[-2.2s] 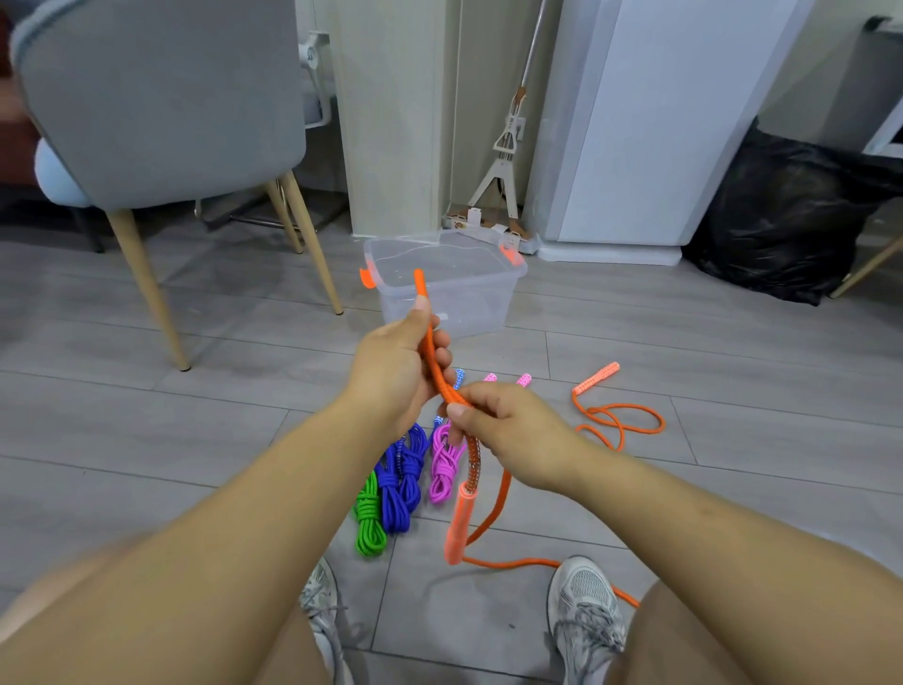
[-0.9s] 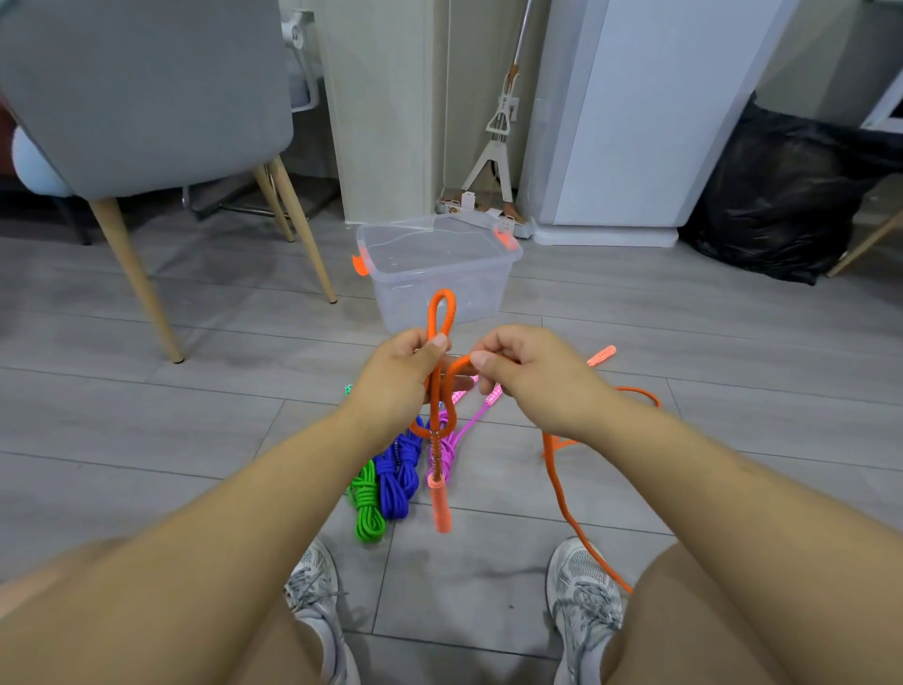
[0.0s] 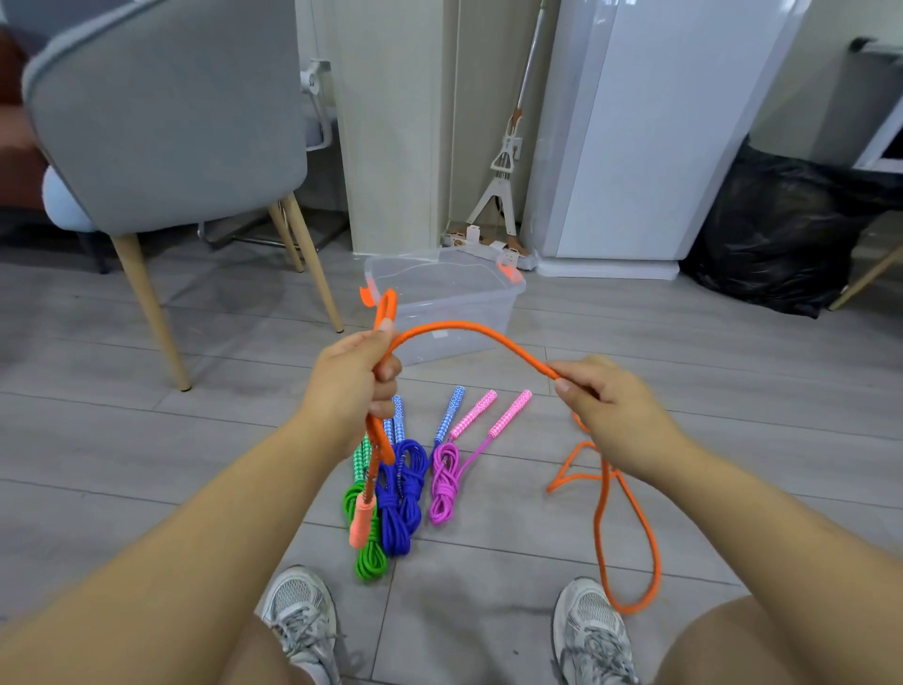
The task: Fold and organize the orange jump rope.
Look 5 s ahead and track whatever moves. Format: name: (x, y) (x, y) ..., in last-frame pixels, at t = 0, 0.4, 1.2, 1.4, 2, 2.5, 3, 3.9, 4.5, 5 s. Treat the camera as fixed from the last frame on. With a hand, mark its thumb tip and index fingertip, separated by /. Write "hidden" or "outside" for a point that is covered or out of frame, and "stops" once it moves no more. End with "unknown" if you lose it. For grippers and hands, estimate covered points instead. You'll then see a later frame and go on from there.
orange jump rope: (387, 346) (410, 370) (399, 380) (388, 377) (401, 396) (426, 409) (402, 359) (393, 345) (372, 340) (374, 380)
left hand: (392, 321)/(398, 343) (417, 340)/(441, 345) (402, 328)/(414, 347) (378, 317)/(392, 335) (410, 339)/(419, 353) (432, 353)/(444, 384) (445, 350)/(411, 374) (424, 331)/(427, 347) (393, 321)/(406, 342) (371, 307)/(383, 328)
right hand: (555, 380)/(528, 370) (478, 365)/(476, 362) (473, 402)/(469, 414) (523, 426)/(509, 438) (525, 418)/(523, 433) (448, 375)/(443, 397) (465, 379)/(478, 390) (449, 374)/(440, 365) (449, 388)/(436, 388) (561, 441)/(553, 453)

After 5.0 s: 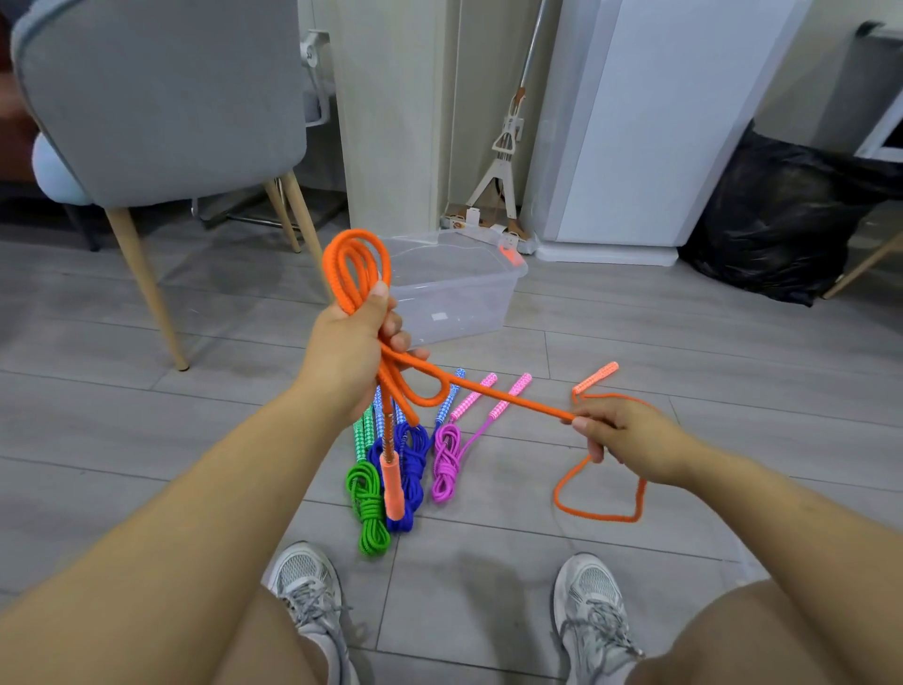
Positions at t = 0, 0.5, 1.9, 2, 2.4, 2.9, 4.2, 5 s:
orange jump rope: (387, 356) (420, 344) (392, 329) (397, 333) (404, 331) (403, 368) (431, 394) (361, 322)
left hand: (385, 282)/(399, 303) (444, 333)/(448, 364) (440, 325)/(401, 338) (442, 325)/(413, 340) (443, 315)/(435, 347) (415, 308)/(440, 333) (456, 345)/(466, 372) (416, 306)/(382, 330)
right hand: (571, 419)/(563, 430) (488, 379)/(486, 391) (529, 366)/(522, 362) (506, 363)/(500, 356) (449, 357)/(441, 356) (495, 387)/(478, 382) (456, 362)/(451, 367) (544, 364)/(541, 374)

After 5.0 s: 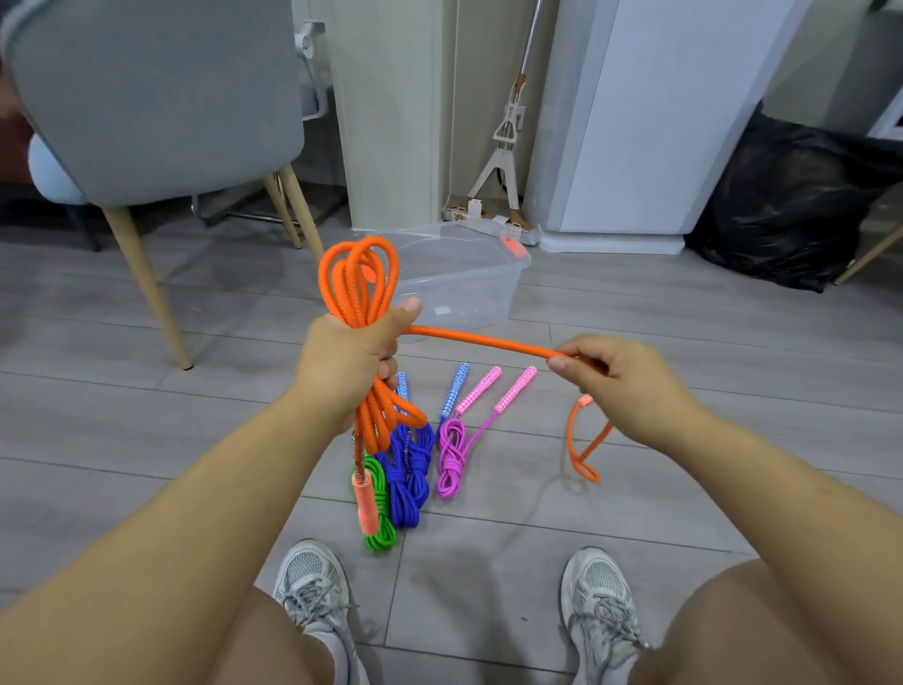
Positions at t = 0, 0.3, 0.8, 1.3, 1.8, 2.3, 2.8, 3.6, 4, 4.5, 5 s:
orange jump rope: (360, 319) (387, 330) (403, 332) (404, 329) (399, 361) (406, 340) (425, 347) (402, 344) (368, 328) (411, 333) (408, 334)
left hand: (416, 301)/(381, 326) (439, 330)/(417, 338) (444, 312)/(445, 338) (437, 312)/(447, 340) (403, 295)/(403, 319) (442, 330)/(424, 356) (455, 334)/(465, 365) (459, 357)/(428, 364) (414, 340)/(391, 346) (453, 312)/(441, 340) (454, 320)/(447, 337)
right hand: (549, 358)/(545, 369) (558, 339)/(555, 337) (464, 333)/(450, 325) (438, 357)/(452, 350) (543, 405)/(543, 419) (543, 395)/(541, 411) (466, 350)/(458, 364) (509, 370)/(525, 391) (590, 362)/(580, 375) (484, 344)/(488, 339) (464, 363)/(456, 362)

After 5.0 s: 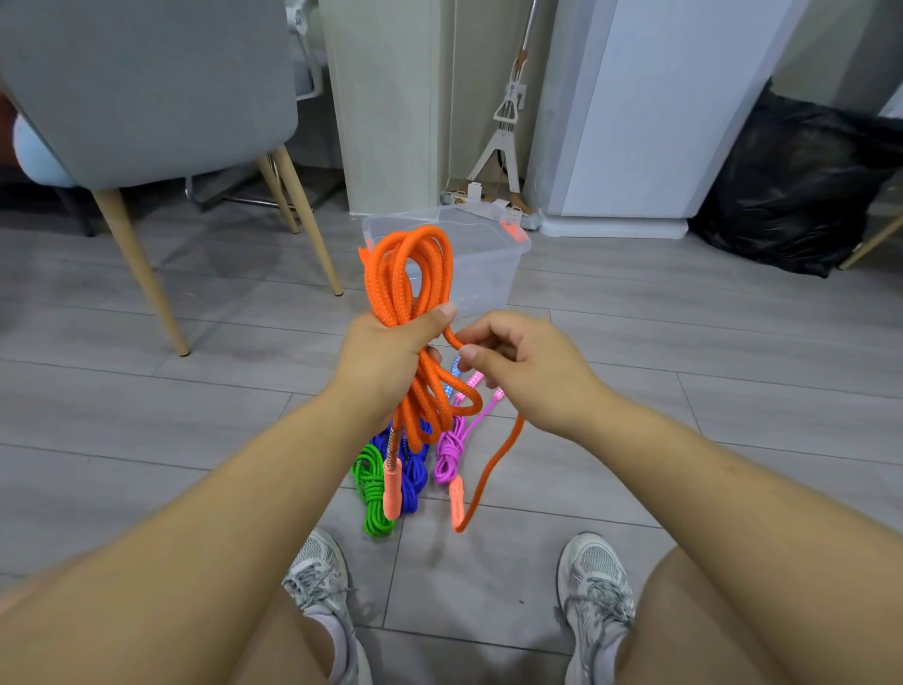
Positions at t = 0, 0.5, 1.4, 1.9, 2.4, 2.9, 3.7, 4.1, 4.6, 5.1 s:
orange jump rope: (402, 318) (408, 321) (382, 338) (423, 333) (422, 337) (423, 363) (457, 397) (439, 351) (401, 321) (392, 314)
left hand: (449, 304)/(442, 321) (449, 310)/(448, 329) (398, 286)/(393, 301) (461, 336)/(458, 351) (457, 337)/(454, 354) (455, 314)/(461, 319) (449, 443)/(450, 430) (465, 389)/(458, 335) (432, 340)/(419, 313) (435, 303)/(410, 320)
right hand: (459, 348)/(452, 347) (464, 362)/(451, 349) (554, 387)/(546, 400) (470, 375)/(470, 388) (454, 369)/(468, 384) (475, 434)/(474, 426) (519, 271)/(502, 239) (485, 356)/(459, 348) (484, 391)/(458, 388) (514, 380)/(495, 398)

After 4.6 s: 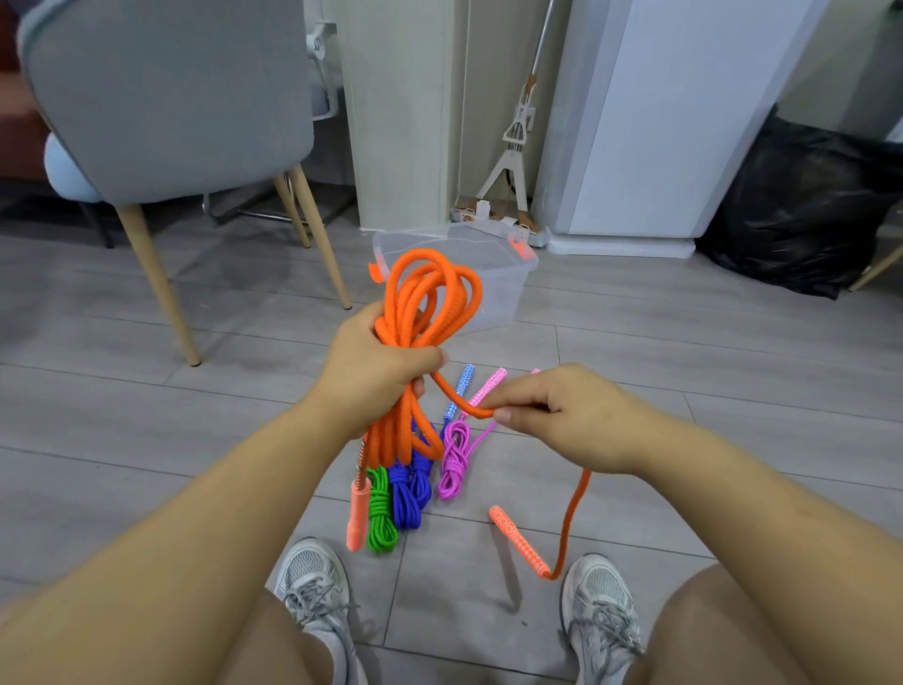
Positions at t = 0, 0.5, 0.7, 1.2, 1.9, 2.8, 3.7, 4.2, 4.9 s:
orange jump rope: (409, 339) (401, 333) (436, 361) (475, 423) (447, 355) (435, 369) (456, 366) (419, 333) (484, 429)
left hand: (439, 358)/(428, 332) (443, 322)/(418, 338) (493, 371)/(436, 373) (472, 449)/(463, 427) (485, 371)/(483, 285) (461, 372)/(441, 381) (478, 390)/(486, 335) (438, 327)/(432, 340) (488, 454)/(468, 441)
right hand: (489, 409)/(464, 406) (519, 400)/(500, 417) (502, 387)/(491, 395) (467, 345)/(479, 344) (472, 373)/(479, 412) (482, 391)/(477, 404) (497, 362)/(501, 382) (465, 399)/(478, 425) (476, 381)/(484, 371)

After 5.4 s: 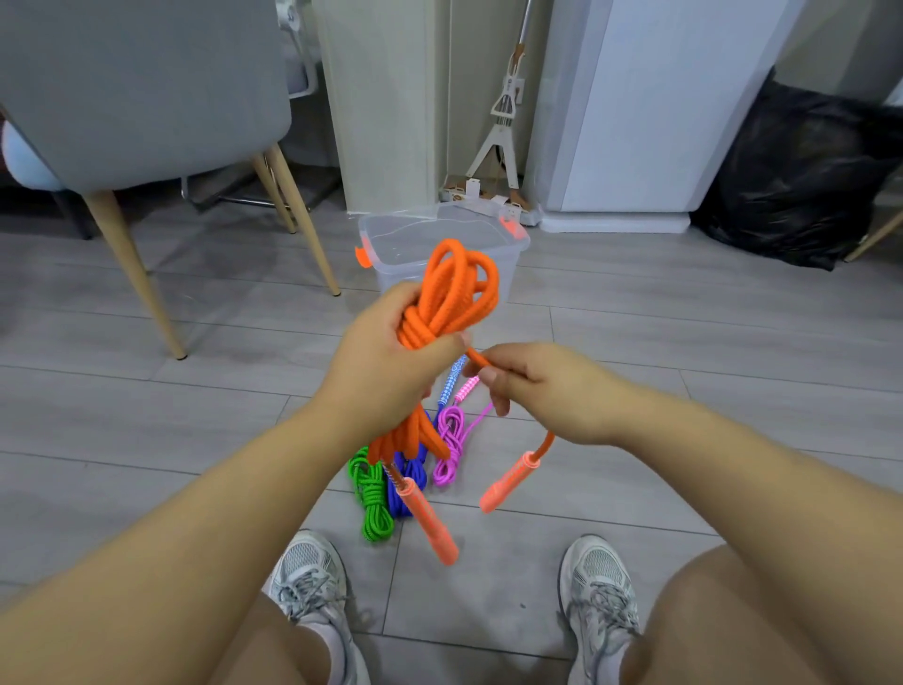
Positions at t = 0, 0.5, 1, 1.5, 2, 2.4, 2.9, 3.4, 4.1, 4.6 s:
orange jump rope: (423, 332) (416, 345) (459, 412) (427, 339) (407, 325) (431, 360) (429, 359) (438, 367) (450, 347) (454, 324)
left hand: (469, 337)/(456, 315) (452, 349)/(417, 367) (475, 437)/(463, 427) (479, 350)/(455, 320) (441, 311)/(423, 344) (453, 372)/(425, 381) (433, 360)/(446, 337) (454, 352)/(455, 303) (469, 371)/(464, 306) (467, 332)/(471, 324)
right hand: (475, 368)/(474, 396) (474, 398)/(474, 414) (470, 364)/(470, 345) (484, 370)/(475, 386) (460, 372)/(474, 392) (469, 375)/(455, 376) (467, 381)/(477, 373) (443, 413)/(457, 370) (461, 393)/(458, 371) (467, 363)/(476, 353)

